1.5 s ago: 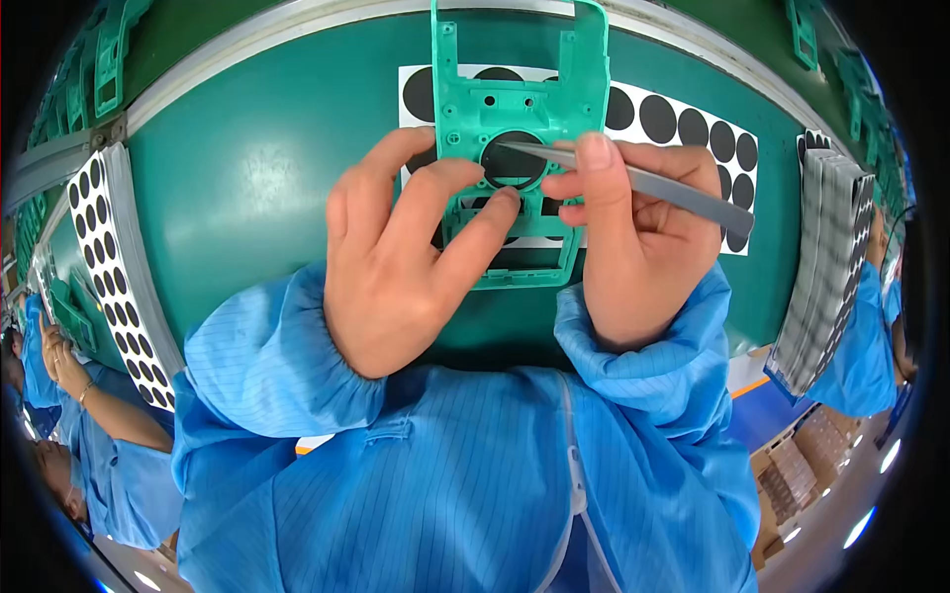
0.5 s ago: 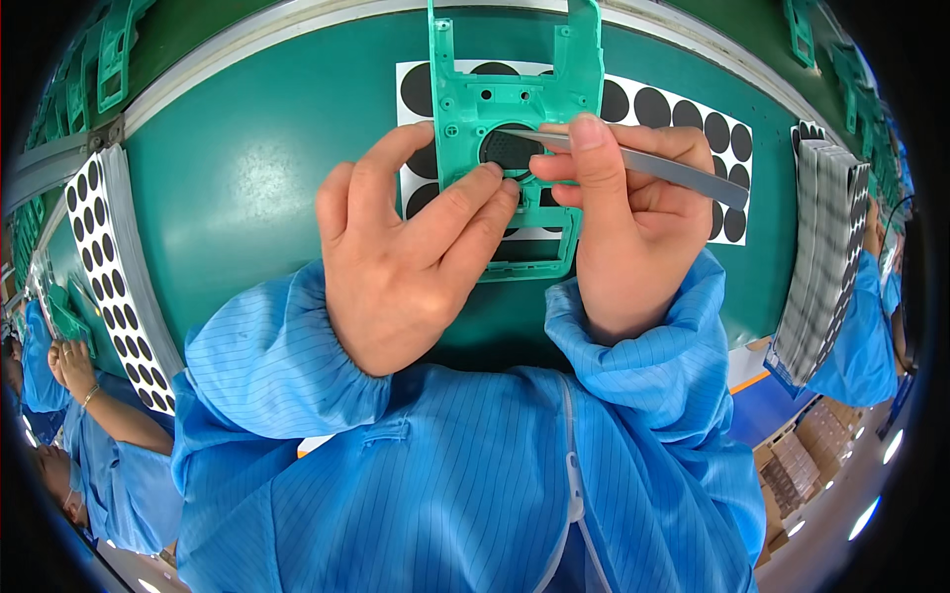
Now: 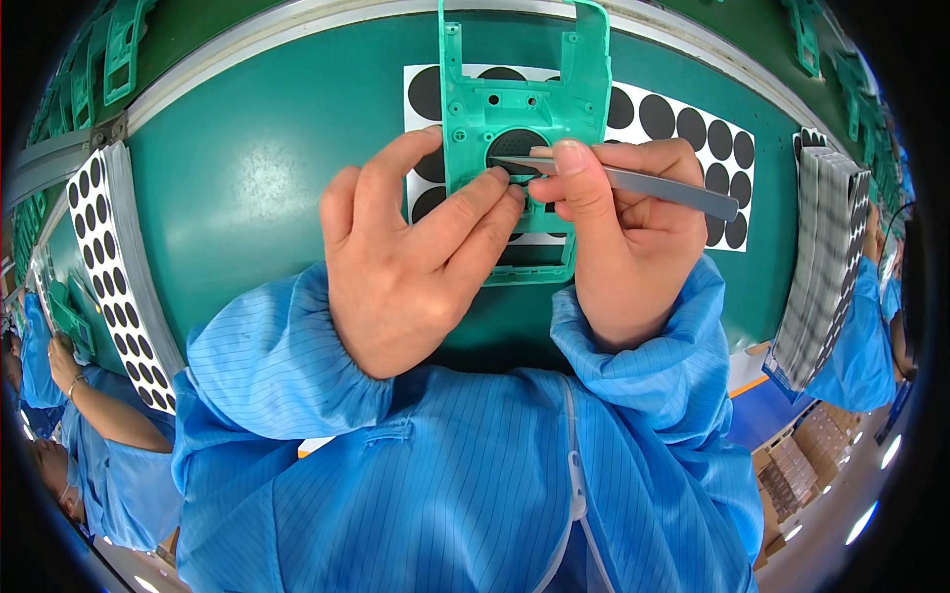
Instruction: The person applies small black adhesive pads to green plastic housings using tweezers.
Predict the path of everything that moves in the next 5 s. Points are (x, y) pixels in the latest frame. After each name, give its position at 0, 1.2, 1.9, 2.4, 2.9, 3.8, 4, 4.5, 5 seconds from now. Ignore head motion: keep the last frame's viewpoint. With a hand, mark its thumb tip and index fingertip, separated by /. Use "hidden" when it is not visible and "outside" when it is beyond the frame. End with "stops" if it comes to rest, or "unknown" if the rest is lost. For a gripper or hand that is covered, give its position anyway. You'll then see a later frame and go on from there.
metal tweezers: (623, 179) (642, 181) (732, 188) (722, 182) (717, 179) (652, 128) (657, 131) (604, 187) (587, 218)
green plastic housing: (520, 133) (521, 127) (545, 131) outside hidden hidden hidden hidden hidden
black adhesive ring: (517, 156) (516, 152) (539, 158) hidden hidden hidden hidden hidden hidden
left hand: (478, 237)/(505, 196) (473, 230)/(499, 196) (449, 225)/(480, 206) outside (493, 78)/(546, 48) (516, 217)/(552, 147) (520, 219)/(558, 148) (514, 217)/(547, 145) (509, 214)/(536, 126)
right hand: (572, 155)/(600, 159) (606, 152)/(620, 156) (738, 169)/(724, 175) (728, 164)/(716, 168) (718, 162)/(712, 164) (633, 111)/(637, 120) (635, 110)/(641, 120) (580, 166)/(595, 165) (546, 203)/(571, 193)

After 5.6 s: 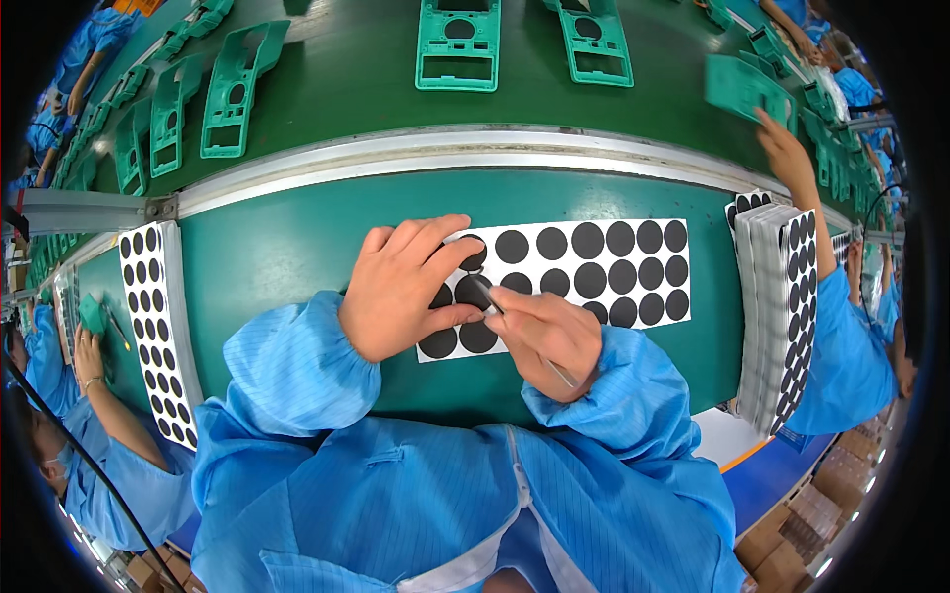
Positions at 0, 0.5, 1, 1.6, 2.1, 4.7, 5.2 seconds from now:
metal tweezers: (522, 335) (627, 275) (651, 257) (643, 267) (606, 308) (570, 320) (568, 319)
green plastic housing: (237, 90) (243, 53) (291, 119) (382, 297) (428, 262) hidden hidden
black adhesive ring: (473, 292) (526, 263) (593, 240) (548, 256) (507, 271) (476, 274) (476, 273)
left hand: (466, 313)/(475, 251) (261, 79)/(251, 48) (329, 111)/(340, 85) (452, 271)/(450, 226) (445, 336)/(450, 298) unknown
right hand: (496, 325)/(514, 318) (638, 264)/(639, 264) (676, 251)/(657, 249) (663, 265)/(644, 252) (609, 301)/(614, 297) (553, 314)/(585, 304) (548, 314)/(583, 304)

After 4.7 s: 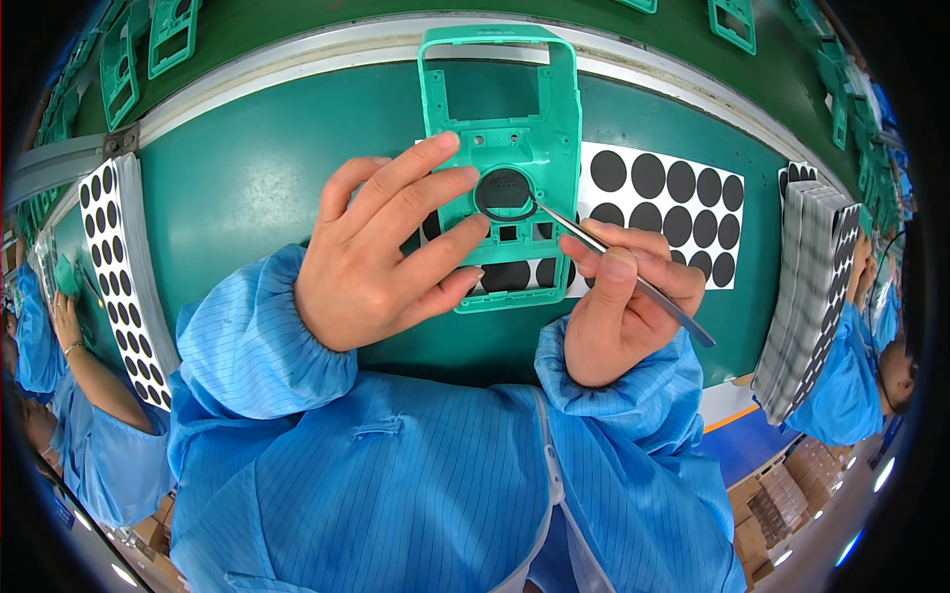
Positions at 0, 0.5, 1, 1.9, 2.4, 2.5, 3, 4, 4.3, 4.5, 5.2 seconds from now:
metal tweezers: (626, 271) (624, 269) (623, 266) (624, 259) (611, 268) (606, 271) (619, 274) (699, 209) (677, 181) (681, 170) (656, 92)
green plastic housing: hidden hidden (503, 167) (508, 177) (524, 176) (524, 175) (540, 174) (556, 162) (611, 42) outside outside
black adhesive ring: (505, 196) (503, 195) (504, 194) (510, 193) (519, 192) (519, 191) (531, 192) (544, 191) (588, 63) (604, 15) outside
right hand: (605, 261)/(648, 254) (599, 260)/(645, 253) (593, 248)/(636, 246) (596, 241)/(624, 233) (567, 242)/(601, 239) (566, 249)/(597, 241) (576, 252)/(613, 248) (701, 193)/(696, 199) (670, 164)/(667, 173) (665, 152)/(659, 158) (670, 72)/(648, 68)

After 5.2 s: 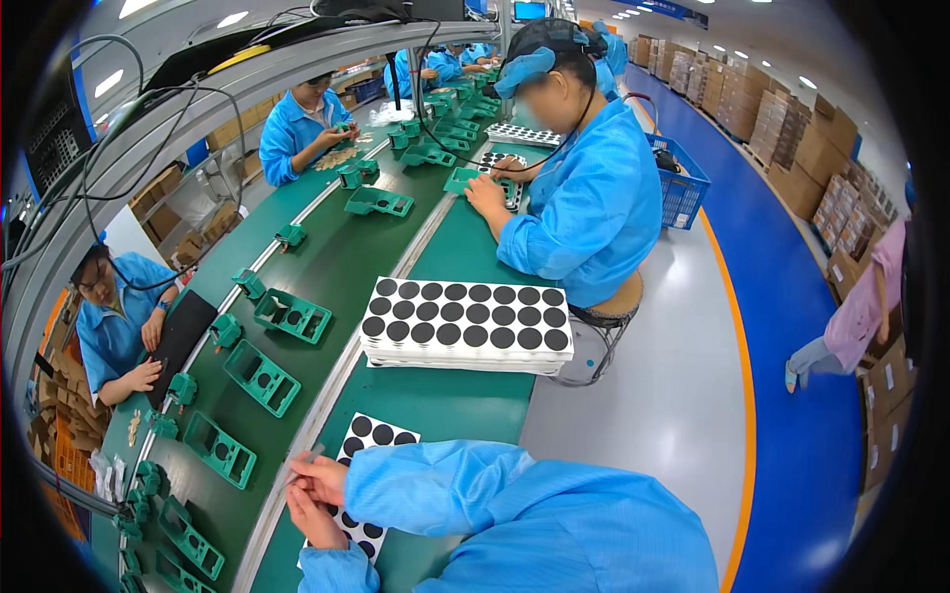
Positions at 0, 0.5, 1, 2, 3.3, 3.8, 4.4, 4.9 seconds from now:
metal tweezers: (304, 466) (303, 486) (305, 514) (308, 514) (327, 519) (328, 520) (355, 556) (339, 497)
left hand: (290, 490)/(296, 471) (284, 506)/(300, 485) (286, 519)/(308, 516) (290, 515)/(306, 509) (369, 585)/(339, 562) (361, 584)/(339, 565) (350, 581)/(331, 564) (224, 556)/(199, 540)
right hand: (290, 459)/(291, 467) (300, 476)/(296, 486) (300, 501)/(303, 511) (302, 500)/(299, 512) (323, 533)/(325, 524) (322, 533)/(326, 525) (353, 567)/(340, 562) (329, 502)/(338, 497)

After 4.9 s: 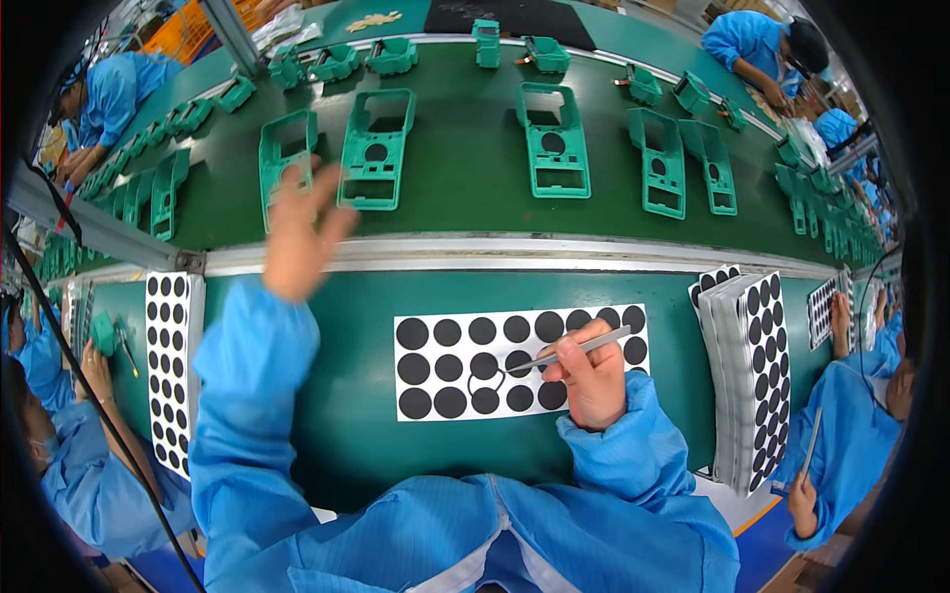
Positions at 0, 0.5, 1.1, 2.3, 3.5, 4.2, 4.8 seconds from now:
metal tweezers: (576, 350) (569, 335) (593, 359) (548, 389) (544, 387) (540, 385) (523, 402)
green plastic housing: (288, 160) (261, 193) (463, 351) (455, 345) stops
black adhesive ring: (485, 385) (479, 359) (495, 350) (460, 360) stops
left hand: (341, 214)/(338, 172) (237, 190)/(241, 173) (426, 338)/(428, 290) (435, 408)/(439, 381) (434, 409)/(438, 382) (454, 396)/(461, 357) (450, 395)/(469, 355)
right hand: (564, 342)/(570, 345) (563, 324)/(560, 334) (593, 348)/(593, 353) (524, 380)/(548, 375) (517, 377)/(539, 372) (508, 374)/(527, 370) (493, 386)/(513, 384)

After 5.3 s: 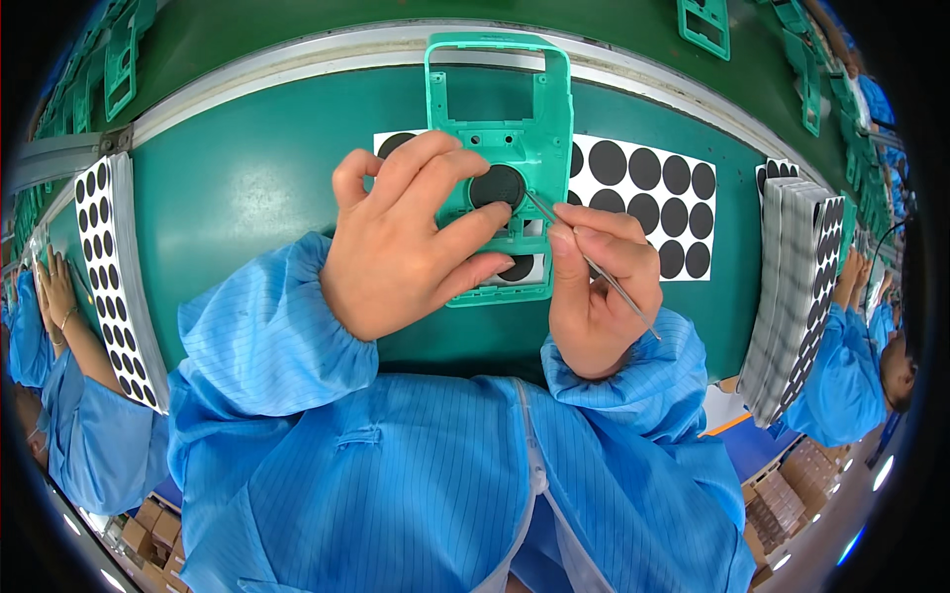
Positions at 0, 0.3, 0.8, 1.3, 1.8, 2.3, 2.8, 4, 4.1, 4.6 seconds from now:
metal tweezers: (594, 264) (595, 270) (648, 192) (663, 196) (621, 206) (562, 212) (558, 199) (536, 205) (537, 204) (530, 201)
green plastic housing: (500, 168) (501, 170) (496, 172) outside outside stops
black adhesive ring: (497, 190) (498, 193) (499, 192) outside outside stops
left hand: (481, 265)/(496, 216) (483, 268)/(501, 224) (466, 259)/(522, 213) outside (416, 218)/(457, 171) (424, 294)/(458, 253) (414, 283)/(449, 244) (391, 284)/(426, 246) (388, 284)/(423, 245) (383, 283)/(415, 246)
right hand: (543, 240)/(575, 238) (545, 242)/(576, 239) (665, 181)/(656, 185) (677, 183)/(664, 188) (603, 191)/(607, 191) (531, 214)/(540, 210) (526, 199)/(534, 203) (500, 207)/(516, 216) (500, 207)/(517, 216) (490, 206)/(503, 212)

